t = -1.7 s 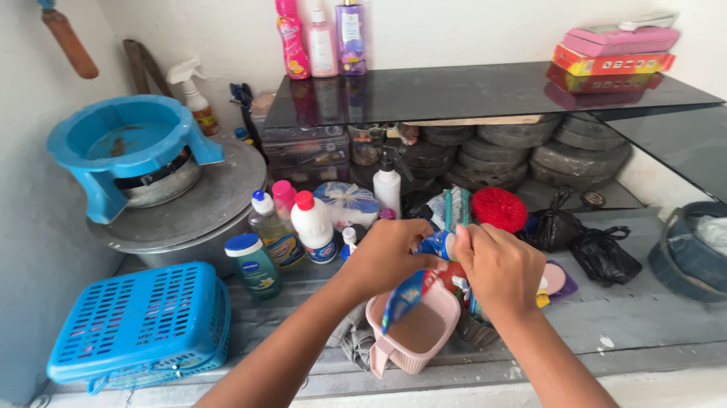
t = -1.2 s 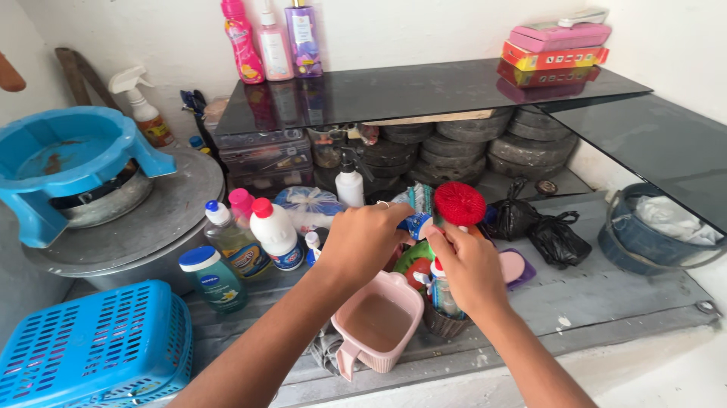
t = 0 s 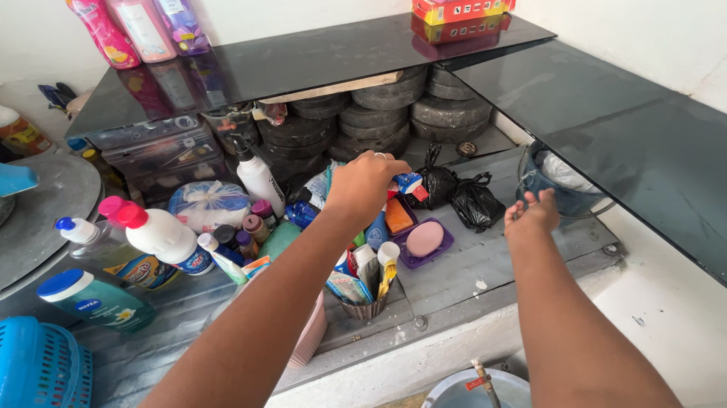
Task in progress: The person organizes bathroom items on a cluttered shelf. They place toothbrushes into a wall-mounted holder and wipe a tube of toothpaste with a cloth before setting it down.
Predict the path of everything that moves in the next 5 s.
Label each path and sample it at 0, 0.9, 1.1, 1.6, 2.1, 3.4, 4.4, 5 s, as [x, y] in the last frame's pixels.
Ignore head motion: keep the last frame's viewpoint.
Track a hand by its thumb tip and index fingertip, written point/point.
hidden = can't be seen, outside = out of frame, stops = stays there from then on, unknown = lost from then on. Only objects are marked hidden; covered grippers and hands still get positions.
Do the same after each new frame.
flattened blue and red toothpaste tube: [408, 182] [401, 168] [396, 168] [424, 187] [518, 216] [490, 236] stops
dark blue bucket with plastic bag: [561, 184] [556, 204] [556, 228] [550, 239] stops
white tube with green print: [366, 263] [366, 263] [366, 263] [366, 263] hidden [380, 260] [434, 265] [519, 193]
left hand: [393, 184]/[406, 171] [387, 175]/[399, 158] [383, 176]/[395, 159] [412, 186]/[425, 175] [482, 211]/[515, 194] [295, 249]/[302, 230] [417, 274]/[404, 277] [383, 214]/[370, 192]
right hand: [550, 189]/[539, 192] [536, 213]/[528, 216] [524, 241]/[516, 244] [481, 233]/[483, 215] [511, 224]/[523, 206] [377, 254]/[377, 236] [492, 247]/[469, 242] [551, 231]/[533, 233]

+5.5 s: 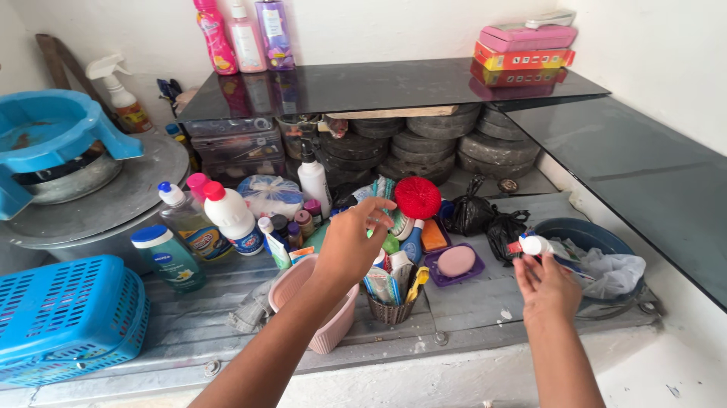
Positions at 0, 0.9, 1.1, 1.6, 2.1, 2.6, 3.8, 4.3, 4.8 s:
white tube with green print: [543, 248] [555, 260] stops
white tube with blue print: [400, 269] [449, 223] [488, 216] [589, 279] stops
blue toothbrush packet: [383, 286] [383, 286] [383, 286] [383, 286] [383, 286] [421, 270] [401, 269] stops
blue toothpaste tube with red cap: [377, 260] [377, 260] [377, 260] [377, 260] [377, 260] [377, 260] [377, 260] [396, 266] [403, 265]
yellow toothbrush: [417, 284] [417, 284] [417, 284] [417, 284] [417, 284] [417, 284] [400, 241] hidden hidden
left hand: [383, 226]/[389, 205] [362, 230]/[371, 213] [375, 228]/[384, 211] [357, 232]/[367, 218] [342, 265]/[351, 243] [363, 280]/[357, 256] [367, 278]/[361, 263] [370, 250]/[358, 245] [383, 273]/[371, 261]
right hand: [546, 253]/[542, 256] [504, 196]/[492, 205] [550, 231]/[532, 230] [562, 263]/[550, 255] [491, 244]/[489, 234] [422, 261]/[432, 254] [399, 261]/[406, 251] [384, 268]/[391, 250] [400, 255]/[405, 245]

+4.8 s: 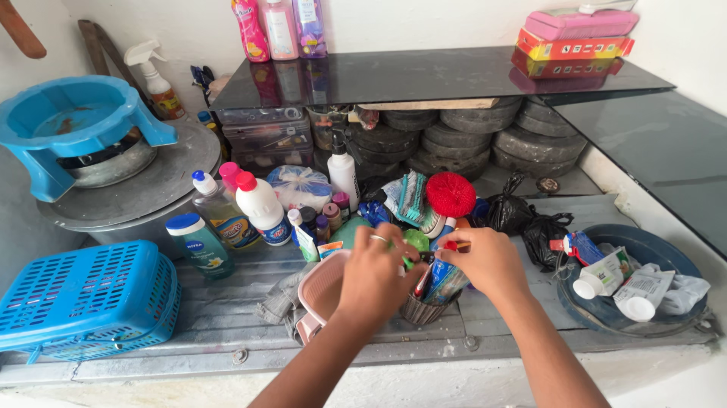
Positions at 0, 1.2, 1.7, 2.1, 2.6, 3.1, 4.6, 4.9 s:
blue toothbrush packet: [448, 286] [448, 286] [448, 286] [448, 286] [448, 286] [443, 258] [423, 257] [423, 257]
blue toothpaste tube with red cap: [442, 266] [461, 194] [413, 170] [390, 186] [383, 206] [378, 214] hidden [376, 205]
white and red tube: hidden [362, 204] [370, 217] [381, 225] [371, 232] [358, 241] stops
green toothbrush: [394, 264] [394, 264] [394, 264] [394, 264] [394, 264] [394, 264] [415, 217] [442, 222]
left hand: [422, 273]/[409, 261] [335, 188]/[337, 190] [364, 222]/[354, 225] [363, 204]/[358, 212] [384, 225]/[372, 212] [396, 276]/[400, 263] [412, 221]/[415, 221] [387, 210]/[390, 219]
right hand: [439, 256]/[443, 245] [493, 167]/[491, 168] [438, 144]/[443, 151] [385, 179]/[400, 178] [387, 223]/[382, 210] [445, 243]/[472, 223] [420, 236]/[423, 234] [447, 246]/[440, 247]

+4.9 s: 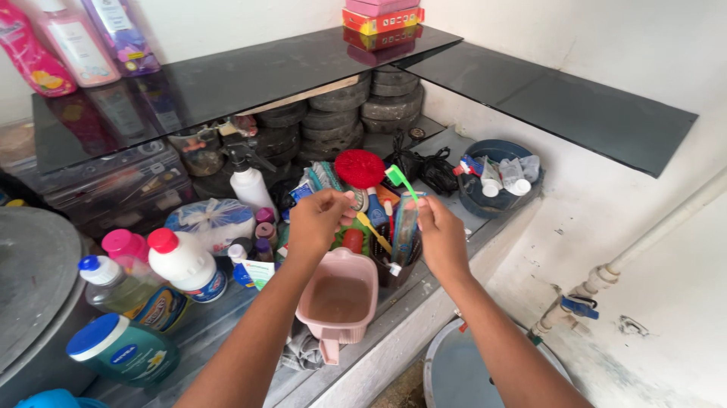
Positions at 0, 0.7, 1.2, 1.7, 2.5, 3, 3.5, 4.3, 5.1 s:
blue toothbrush packet: [406, 229] [406, 229] [406, 229] [406, 229] [406, 229] [412, 232] [396, 235] [410, 264] [410, 264]
green toothbrush: [407, 187] [420, 224] [442, 234] [454, 211] [456, 217] [433, 218] [408, 209] [422, 205] [404, 158]
yellow toothbrush: [374, 231] [374, 231] [374, 231] [374, 231] [384, 230] [381, 229] [386, 208] [389, 226] [353, 189]
red toothbrush: [390, 222] [390, 222] [390, 222] [390, 222] [390, 222] [390, 222] [392, 224] [396, 227] [372, 191]
white toothbrush with red accents: [390, 266] [390, 266] [390, 266] [375, 231] [370, 224] [364, 226] [369, 215] [364, 212] [323, 207]
left hand: [348, 199]/[351, 207] [357, 218]/[365, 214] [383, 285]/[388, 253] [380, 224]/[368, 217] [385, 229]/[369, 240] [374, 224]/[367, 224] [385, 220]/[377, 220] [381, 206]/[368, 203] [325, 165]/[343, 170]
right hand: [423, 204]/[412, 208] [431, 219]/[414, 224] [440, 218]/[429, 215] [433, 200]/[432, 191] [441, 198]/[425, 209] [414, 217]/[404, 209] [398, 219]/[392, 215] [391, 211]/[388, 203] [369, 146]/[368, 152]

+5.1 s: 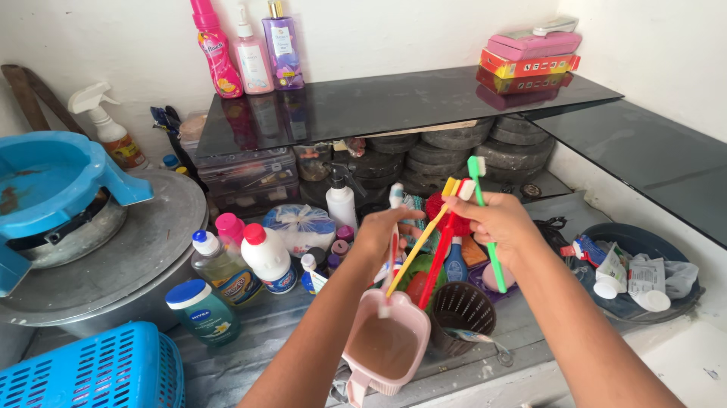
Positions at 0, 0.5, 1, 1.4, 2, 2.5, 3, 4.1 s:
green toothbrush: [486, 223] [445, 250] [430, 251] [511, 275] [539, 290] [524, 299] [533, 297] outside
yellow toothbrush: [420, 240] [388, 273] [370, 266] [361, 274] [456, 221] [467, 312] stops
red toothbrush: [443, 246] [397, 273] [380, 267] [370, 279] [467, 224] [480, 318] stops
white toothbrush with red accents: [393, 244] [380, 277] [365, 276] [364, 272] [465, 242] [450, 297] [447, 294] [481, 299]
left hand: [405, 206]/[423, 214] [415, 252]/[422, 252] [383, 240]/[393, 237] [385, 225]/[389, 235] [477, 243]/[475, 244] [464, 300]/[446, 261] [451, 284]/[446, 253] outside
right hand: [453, 200]/[451, 205] [415, 229]/[416, 234] [422, 239]/[421, 238] [505, 250]/[500, 250] [535, 283]/[543, 261] [522, 290]/[526, 276] [533, 282]/[535, 270] outside

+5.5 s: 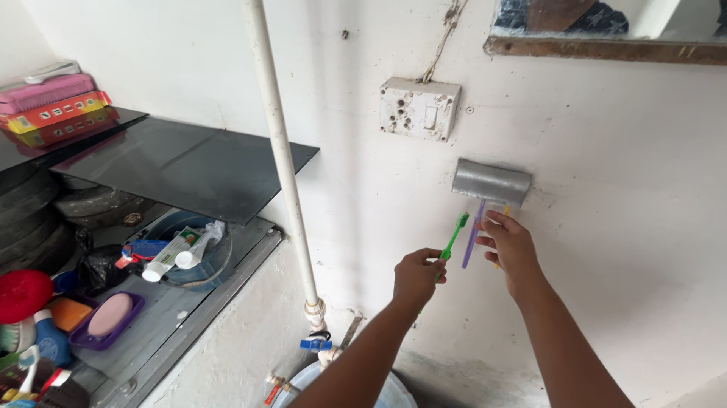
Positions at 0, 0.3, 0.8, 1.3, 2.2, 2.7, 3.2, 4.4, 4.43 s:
green toothbrush: [452, 240] [457, 227] [452, 227] [460, 207] [460, 216] [457, 233] [457, 233] hidden hidden
grey toothbrush holder lid: [492, 182] [494, 165] [493, 155] [493, 155] [493, 155] [493, 155] [493, 155] hidden hidden
left hand: [442, 261]/[445, 258] [449, 248]/[452, 244] [449, 232]/[449, 227] [454, 211]/[454, 205] [420, 245]/[419, 235] [391, 274]/[393, 268] [237, 312]/[232, 307] outside outside
right hand: [486, 222]/[485, 216] [512, 182]/[500, 183] [500, 209]/[493, 205] [457, 231]/[456, 222] [456, 243]/[457, 247] [402, 266]/[398, 271] [247, 306]/[241, 310] [88, 339]/[119, 328] [93, 339]/[123, 333]

